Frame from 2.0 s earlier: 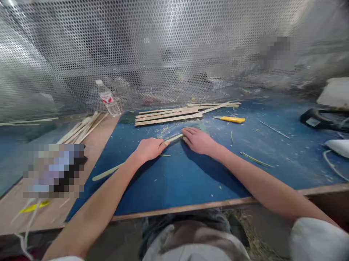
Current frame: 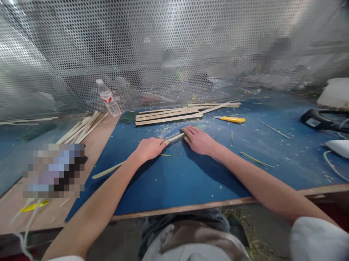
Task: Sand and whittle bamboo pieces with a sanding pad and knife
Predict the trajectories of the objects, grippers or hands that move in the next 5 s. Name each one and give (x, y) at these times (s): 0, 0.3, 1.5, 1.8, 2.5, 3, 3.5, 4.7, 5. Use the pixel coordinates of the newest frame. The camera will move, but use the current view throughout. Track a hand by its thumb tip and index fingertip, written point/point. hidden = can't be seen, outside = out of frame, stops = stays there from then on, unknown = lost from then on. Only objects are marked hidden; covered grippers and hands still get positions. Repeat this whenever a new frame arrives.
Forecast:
green sanding pad: (186, 133) (181, 136) (192, 130) (179, 137) (188, 132) (191, 130) (183, 134) stops
right hand: (184, 139)/(182, 130) (182, 139)/(178, 131) (190, 133)/(187, 127) (181, 141)/(174, 134) (189, 139)/(181, 131) (190, 137)/(183, 131) (183, 138)/(177, 131) (181, 139)/(176, 131) (179, 141)/(174, 132)

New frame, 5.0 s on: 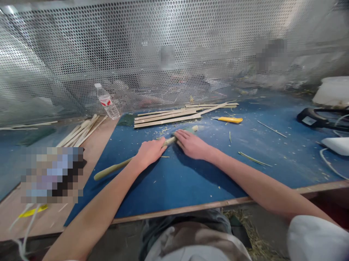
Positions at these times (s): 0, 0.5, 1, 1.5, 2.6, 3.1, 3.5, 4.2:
green sanding pad: (179, 135) (179, 135) (183, 133) (185, 134) (178, 136) (183, 134) (189, 132) (189, 131)
right hand: (178, 143)/(173, 134) (178, 143)/(174, 134) (182, 140)/(179, 131) (183, 140)/(179, 131) (177, 146)/(172, 136) (183, 140)/(180, 132) (187, 136)/(185, 129) (188, 137)/(184, 128)

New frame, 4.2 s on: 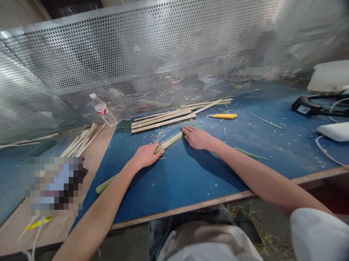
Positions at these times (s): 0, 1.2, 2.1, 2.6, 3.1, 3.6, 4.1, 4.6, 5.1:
long pale bamboo strip: (161, 147) (160, 147) (161, 149) (162, 149) (161, 150) (160, 151) (146, 139) (144, 122) (124, 128)
green sanding pad: (185, 131) (181, 134) (184, 133) (189, 131) (178, 135) (157, 144) (180, 139) (179, 132) (175, 127)
right hand: (185, 137)/(181, 129) (178, 142)/(173, 135) (180, 140)/(177, 134) (187, 134)/(184, 129) unknown

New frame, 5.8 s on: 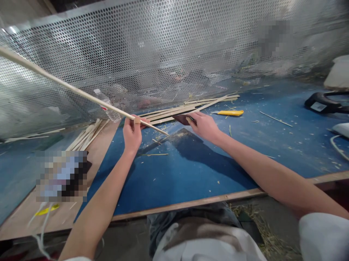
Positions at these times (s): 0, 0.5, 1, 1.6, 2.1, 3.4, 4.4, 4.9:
long pale bamboo strip: (120, 112) (121, 111) (141, 81) (164, 133) (169, 137) stops
green sanding pad: (183, 119) (184, 119) (184, 124) (183, 118) (184, 130) (190, 118) (173, 134) (180, 130)
left hand: (140, 117)/(141, 119) (140, 118)/(141, 118) (139, 119)/(139, 114) (159, 139)/(157, 134) (166, 143)/(161, 140) (167, 142)/(161, 143) (167, 142)/(161, 141) (167, 142)/(160, 140)
right hand: (188, 119)/(184, 116) (188, 120)/(185, 118) (185, 126)/(182, 126) (190, 115)/(184, 113) (184, 134)/(180, 128) (194, 111)/(193, 120) (178, 141)/(169, 133) (181, 137)/(175, 128)

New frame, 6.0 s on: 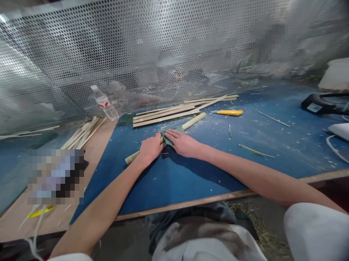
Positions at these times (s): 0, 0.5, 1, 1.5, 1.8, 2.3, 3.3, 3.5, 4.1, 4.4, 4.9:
green sanding pad: (172, 136) (179, 130) (186, 125) (171, 137) (181, 130) (170, 137) (185, 126) (171, 136) (187, 124) (180, 131) (184, 128)
right hand: (173, 141)/(167, 132) (179, 136)/(172, 129) (180, 134)/(176, 127) (175, 141)/(166, 134) (178, 137)/(172, 131) (172, 143)/(165, 135) (180, 134)/(176, 129) (173, 144)/(166, 135) (183, 133)/(180, 125) (178, 136)/(172, 129) (180, 135)/(174, 128)

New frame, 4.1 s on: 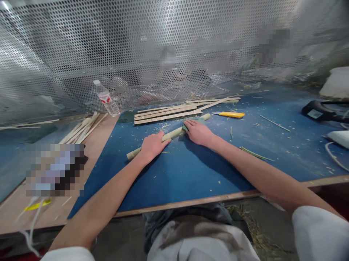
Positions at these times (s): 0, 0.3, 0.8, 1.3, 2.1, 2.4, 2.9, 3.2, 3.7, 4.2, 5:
long pale bamboo strip: (170, 136) (170, 136) (170, 136) (171, 127) (172, 133) (172, 133) (172, 131) (170, 136) (165, 138) stops
green sanding pad: (189, 125) (182, 131) (186, 128) (195, 114) (195, 118) (195, 118) (196, 117) (181, 130) (173, 135) stops
right hand: (185, 133)/(181, 125) (180, 136)/(174, 129) (182, 135)/(176, 128) (190, 124)/(184, 113) (190, 126)/(186, 118) (191, 125)/(187, 118) (192, 123)/(188, 115) (179, 137)/(173, 130) (174, 142)/(167, 133) stops

